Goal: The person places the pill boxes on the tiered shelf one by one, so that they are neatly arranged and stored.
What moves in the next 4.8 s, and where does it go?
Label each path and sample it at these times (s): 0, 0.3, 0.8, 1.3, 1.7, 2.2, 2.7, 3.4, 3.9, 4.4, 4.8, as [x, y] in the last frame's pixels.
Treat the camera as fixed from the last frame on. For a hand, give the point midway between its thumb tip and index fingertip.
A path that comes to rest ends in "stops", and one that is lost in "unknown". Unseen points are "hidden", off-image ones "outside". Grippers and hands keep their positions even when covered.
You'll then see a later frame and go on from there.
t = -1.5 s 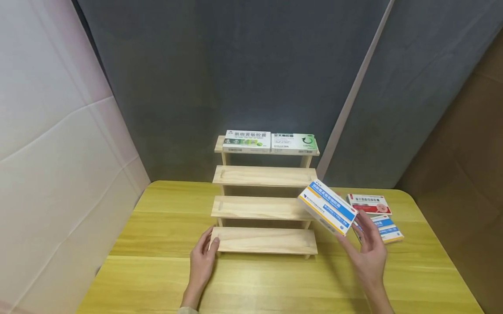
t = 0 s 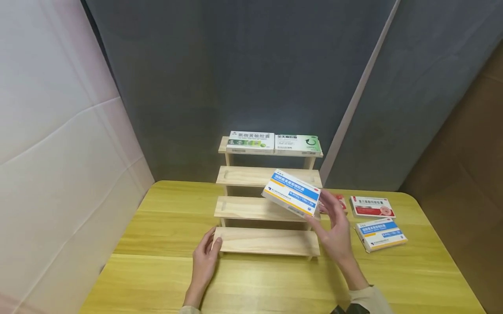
blue and white pill box: [292, 194] [285, 191] [269, 186] [260, 178] [255, 175] [250, 174] stops
right hand: [303, 203] [295, 200] [281, 191] [270, 182] [264, 177] [259, 175] [260, 175] [276, 181] [293, 187] [310, 188] [327, 188]

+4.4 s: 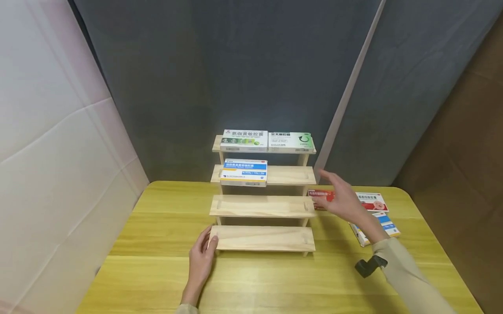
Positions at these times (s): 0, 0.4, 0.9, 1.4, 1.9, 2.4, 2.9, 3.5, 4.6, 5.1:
right hand: [304, 185] [321, 184] [342, 190] [356, 204] [356, 218] [357, 229] [369, 235] [376, 242] [374, 241] [369, 236]

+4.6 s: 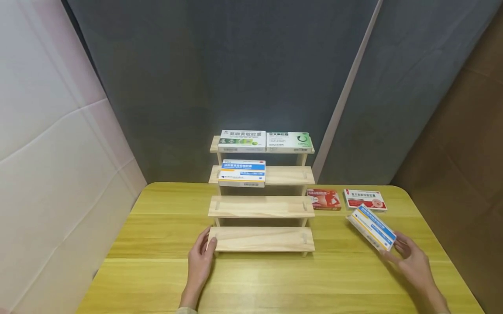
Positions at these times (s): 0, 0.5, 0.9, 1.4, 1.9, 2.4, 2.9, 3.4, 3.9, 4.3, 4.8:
blue and white pill box: [372, 228] [366, 222] [362, 219] [358, 213] [348, 208] [338, 202] [324, 196] [312, 181] [308, 171] [301, 171] [294, 173]
right hand: [374, 240] [368, 235] [365, 232] [360, 227] [351, 223] [342, 217] [331, 209] [322, 191] [315, 178] [307, 174] [300, 173]

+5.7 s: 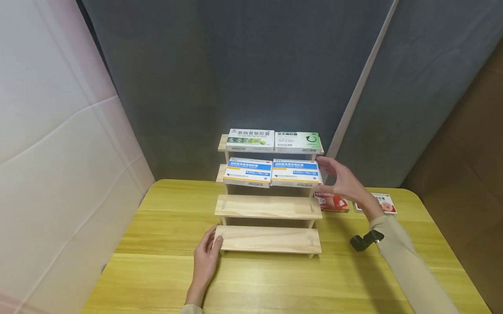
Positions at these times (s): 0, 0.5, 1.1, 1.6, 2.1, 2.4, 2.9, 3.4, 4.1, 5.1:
red pill box: [331, 202] [331, 202] [331, 202] [328, 199] [329, 203] [332, 207] [339, 212] [344, 218] [351, 214] [333, 220]
right hand: [303, 173] [313, 179] [322, 189] [319, 200] [324, 208] [328, 212] [337, 217] [344, 222] [354, 225] [339, 230]

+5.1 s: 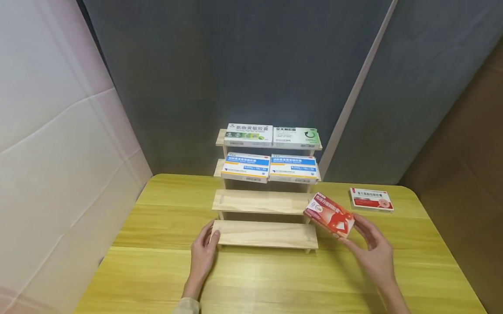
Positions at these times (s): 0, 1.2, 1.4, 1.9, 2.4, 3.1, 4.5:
red pill box: [329, 215] [281, 214] [274, 210] [256, 203] [247, 200] stops
right hand: [335, 226] [287, 218] [279, 215] [261, 204] [252, 199] [256, 201] [308, 205]

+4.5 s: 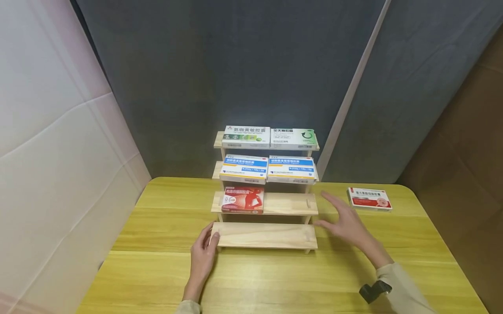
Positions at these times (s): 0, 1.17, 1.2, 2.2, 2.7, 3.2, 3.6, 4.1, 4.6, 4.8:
white pill box with red stripe: [369, 199] [367, 198] [367, 198] [365, 201] [366, 207] [365, 210] [363, 210] [362, 209] [358, 210] [353, 211]
right hand: [307, 206] [354, 198] [355, 199] [358, 205] [366, 215] [368, 218] [368, 218] [368, 218] [364, 219] [359, 221]

